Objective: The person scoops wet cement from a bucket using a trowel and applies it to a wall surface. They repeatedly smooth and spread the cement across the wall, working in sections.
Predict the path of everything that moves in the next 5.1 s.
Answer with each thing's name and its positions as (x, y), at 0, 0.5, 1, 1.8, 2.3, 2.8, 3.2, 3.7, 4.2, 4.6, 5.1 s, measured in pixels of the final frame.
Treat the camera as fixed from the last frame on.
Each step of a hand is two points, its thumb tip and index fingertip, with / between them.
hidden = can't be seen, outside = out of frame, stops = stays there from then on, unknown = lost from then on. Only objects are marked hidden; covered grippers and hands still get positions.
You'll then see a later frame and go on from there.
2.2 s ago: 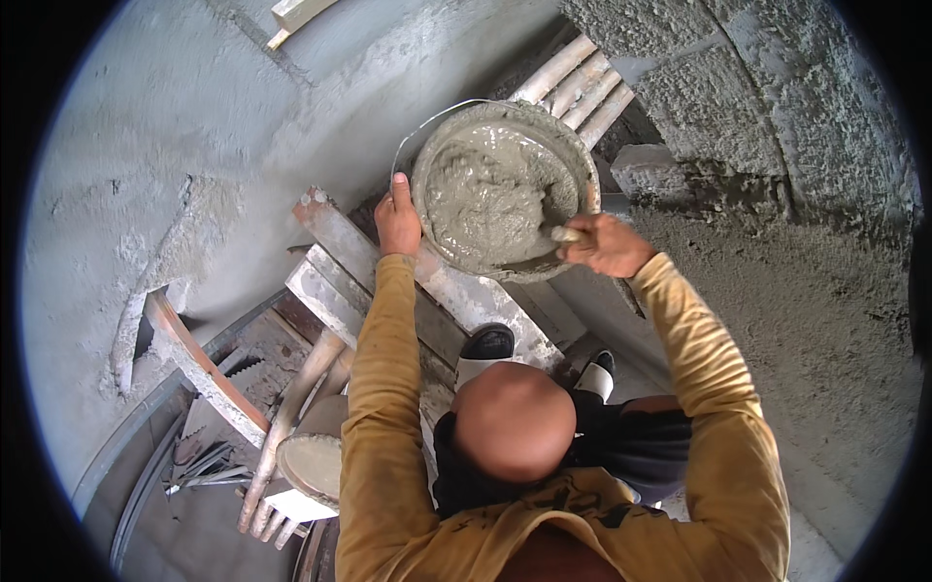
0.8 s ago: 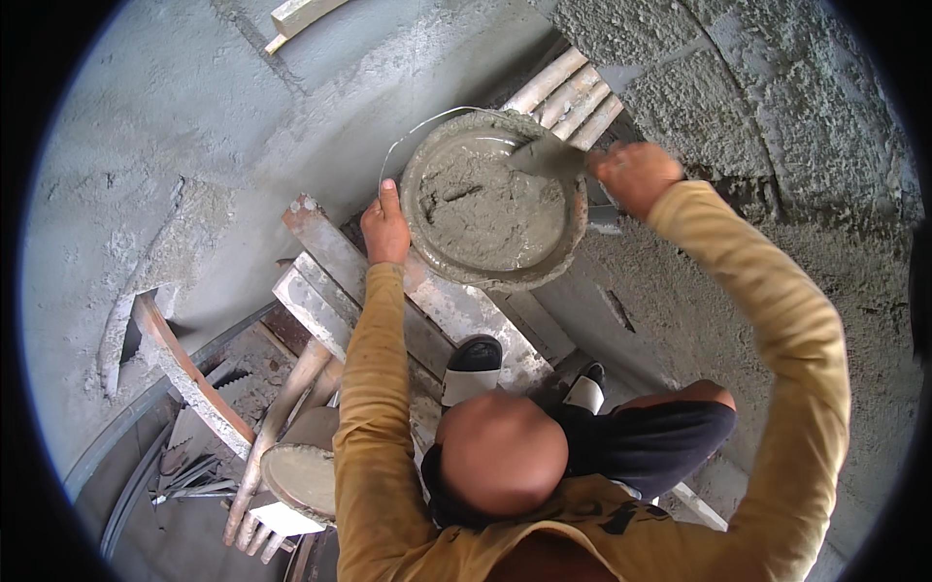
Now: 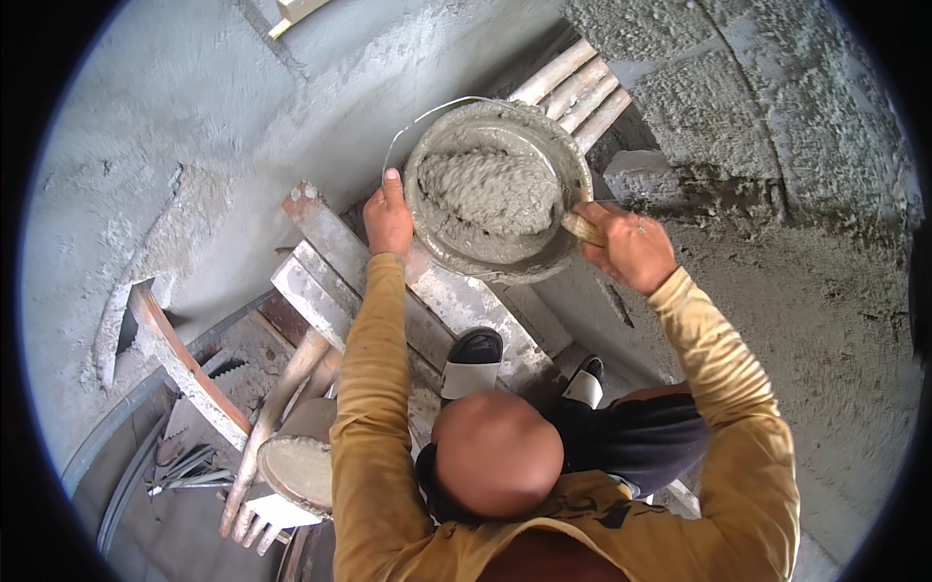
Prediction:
pointed steel trowel with wooden handle: (521, 201) (538, 197) (574, 161) (534, 206) (570, 310) (802, 313) (582, 174) (520, 210) (448, 295) (771, 226) (557, 154)
left hand: (391, 169)/(403, 194) (393, 171)/(400, 184) (388, 167)/(397, 188) (385, 166)/(390, 184) (334, 222)/(339, 206) (356, 226)/(336, 212) (392, 200)/(391, 202) (394, 202)/(399, 200) (312, 236)/(331, 220) (391, 208)/(395, 208) (395, 203)/(398, 201)
right hand: (582, 251)/(578, 218) (572, 221)/(573, 198) (638, 207)/(649, 188) (590, 265)/(600, 241) (669, 353)/(675, 323) (812, 364)/(809, 351) (648, 220)/(651, 196) (576, 256)/(579, 238) (619, 329)/(608, 278) (790, 300)/(783, 277) (615, 193)/(608, 174)

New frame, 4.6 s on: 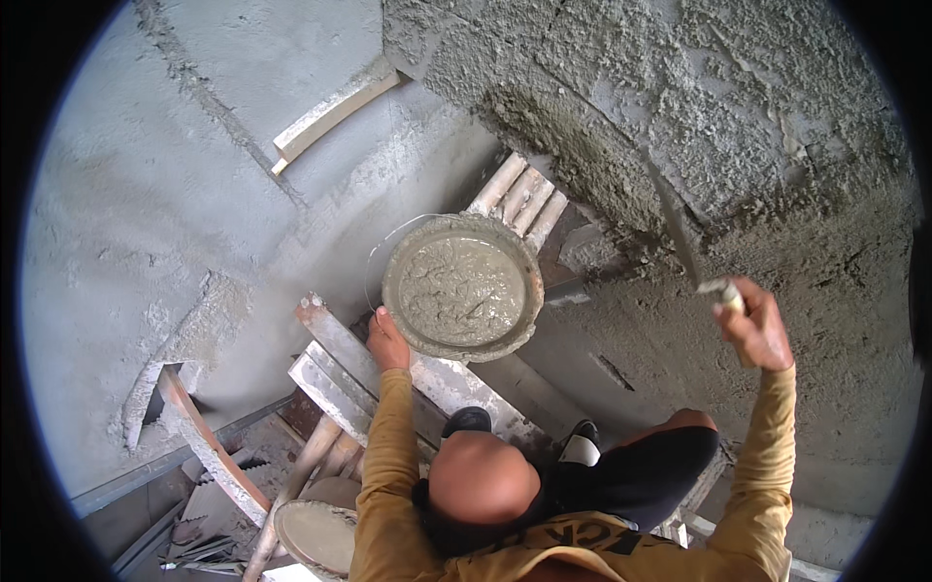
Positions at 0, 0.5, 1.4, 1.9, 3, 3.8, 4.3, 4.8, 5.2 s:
pointed steel trowel with wooden handle: (684, 250) (505, 247) (390, 309) (612, 217) (335, 261) (499, 250) (481, 281) (533, 142) (577, 264)
left hand: (381, 309)/(387, 310) (383, 305)/(388, 304) (359, 326)/(376, 314) (385, 312)/(391, 312) (391, 314)/(395, 321) (386, 306)/(394, 306) (385, 304)/(392, 307) (393, 298)/(397, 300) (385, 305)/(387, 303)
right hand: (720, 307)/(715, 290) (559, 269)/(551, 254) (493, 323)/(482, 292) (664, 266)/(658, 243) (439, 270)/(427, 247) (555, 277)/(550, 267) (535, 321)/(538, 302) (630, 213)/(617, 208) (637, 303)/(636, 281)

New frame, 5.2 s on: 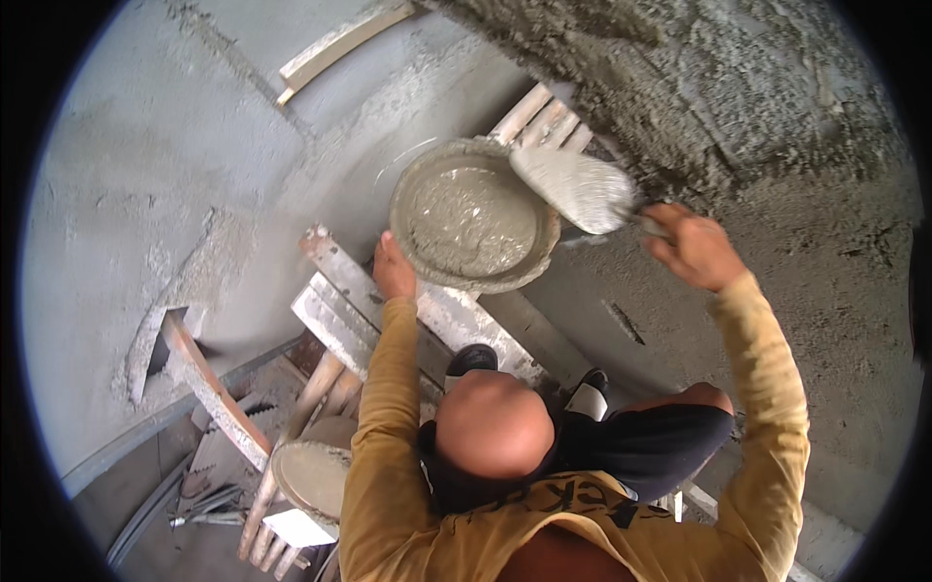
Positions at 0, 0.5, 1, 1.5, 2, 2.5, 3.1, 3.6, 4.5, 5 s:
pointed steel trowel with wooden handle: (590, 195) (466, 248) (519, 245) (804, 253) (670, 280) (564, 204) (507, 191) (471, 242) outside (512, 189)
left hand: (384, 237)/(387, 237) (380, 236)/(385, 238) (393, 235)/(396, 236) (367, 234)/(362, 235) (363, 224)/(350, 231) (364, 214)/(361, 226) (377, 220)/(383, 225) (378, 220)/(383, 227) (385, 308)/(356, 310) (400, 250)/(376, 233)
right hand: (652, 240)/(652, 217) (516, 269)/(517, 252) (613, 287)/(608, 262) (812, 314)/(795, 289) (699, 336)/(697, 328) (616, 258)/(616, 240) (559, 217)/(560, 203) (524, 269)/(530, 249) (554, 3)/(561, 19) (577, 207)/(574, 188)

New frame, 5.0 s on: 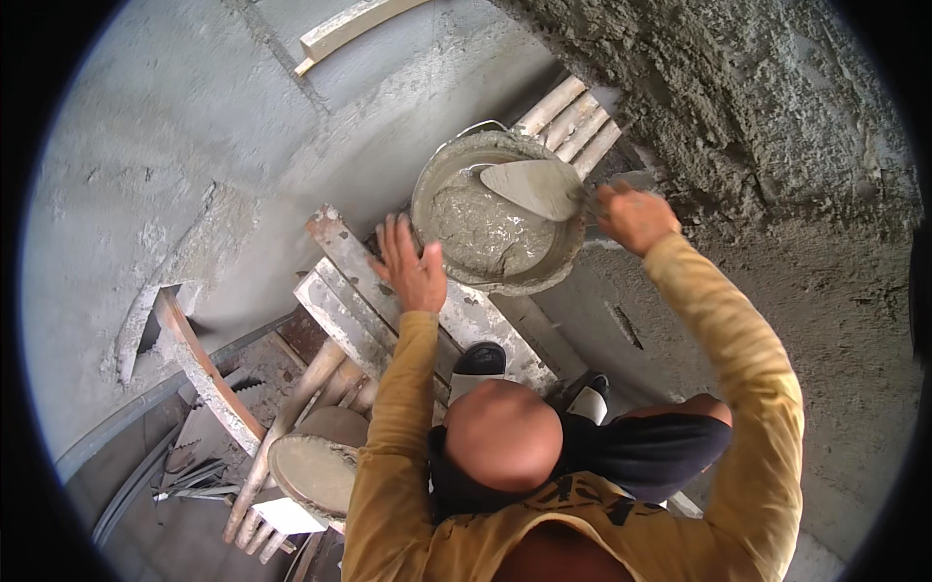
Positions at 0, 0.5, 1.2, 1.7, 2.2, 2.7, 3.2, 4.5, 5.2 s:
pointed steel trowel with wooden handle: (548, 191) (494, 242) (666, 360) (733, 296) (498, 238) (544, 273) (857, 282) (746, 245) (519, 167)
left hand: (425, 242)/(399, 220) (419, 239)/(402, 220) (406, 232)/(387, 219) (406, 233)/(395, 225) (417, 233)/(406, 225) (393, 243)/(389, 234) (404, 234)/(400, 227) (413, 237)/(404, 226) (423, 237)/(415, 223)
right hand: (612, 218)/(610, 198) (550, 275)/(553, 257) (763, 377)/(749, 342) (765, 354)/(765, 335) (527, 253)/(527, 242) (613, 313)/(613, 294) (853, 360)/(846, 338) (816, 338)/(822, 308) (566, 196)/(565, 185)

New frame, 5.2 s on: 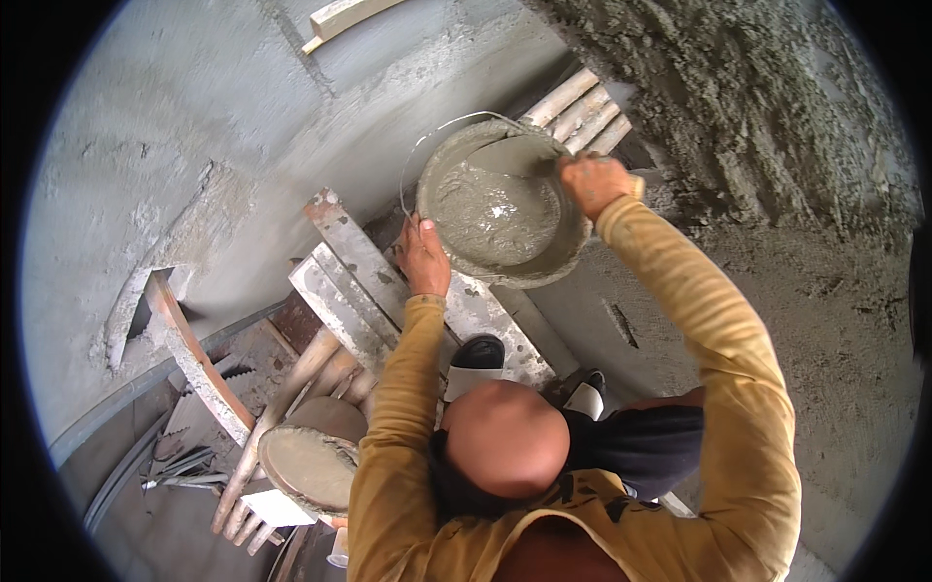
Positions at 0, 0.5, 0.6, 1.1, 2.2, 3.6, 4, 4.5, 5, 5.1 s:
pointed steel trowel with wooden handle: (527, 157) (501, 230) (506, 216) (574, 20) (488, 238) (511, 193) (570, 160) (526, 284) (581, 227) (576, 223)
cement bucket with wire handle: (504, 204) (504, 204) (504, 204) (504, 204) (504, 204) (510, 205) (521, 200) (524, 234) (526, 219) (530, 222)
left hand: (425, 224)/(417, 210) (425, 223)/(414, 210) (423, 222)/(413, 211) (416, 224)/(406, 211) (403, 225)/(405, 215) (424, 173)/(417, 198) (463, 164)/(450, 197) (470, 213)/(450, 237) (485, 181)/(470, 200) (493, 185)/(477, 203)
right hand: (573, 189)/(572, 178) (554, 263)/(558, 251) (560, 259)/(565, 245) (724, 150)/(695, 137) (541, 250)/(546, 241) (544, 225)/(532, 206) (623, 206)/(611, 180) (534, 319)/(534, 300) (606, 250)/(610, 236) (596, 251)/(605, 236)

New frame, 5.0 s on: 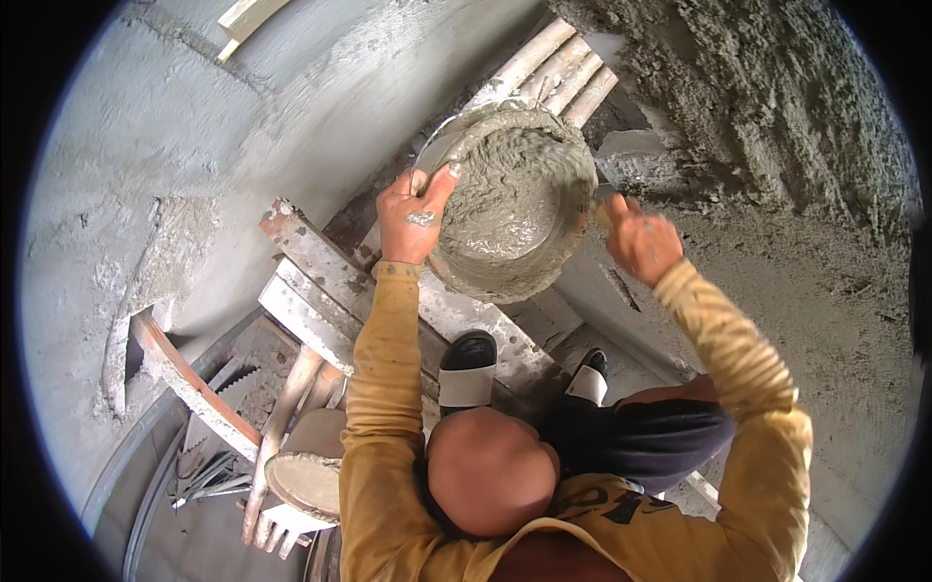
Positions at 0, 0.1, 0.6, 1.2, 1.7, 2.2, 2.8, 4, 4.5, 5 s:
pointed steel trowel with wooden handle: (574, 207) (568, 199) (490, 250) (502, 218) (484, 187) (521, 195) (521, 238) (225, 37) hidden (513, 185)
cement bucket with wire handle: (508, 204) (513, 207) (506, 208) (507, 202) (509, 204) (516, 201) (509, 202) (482, 185) (473, 187) (487, 181)
left hand: (451, 171)/(436, 195) (460, 175)/(445, 198) (439, 185)/(421, 215) (438, 167)/(419, 197) (446, 159)/(420, 192) (443, 154)/(424, 187) (444, 151)/(431, 188) (403, 161)/(384, 184) (401, 163)/(391, 189) (384, 156)/(398, 184)
right hand: (604, 234)/(608, 215) (592, 231)/(602, 211) (494, 287)/(493, 276) (545, 273)/(544, 255) (525, 222)/(518, 203) (553, 241)/(555, 219) (549, 259)/(560, 256) (532, 25)/outside unknown

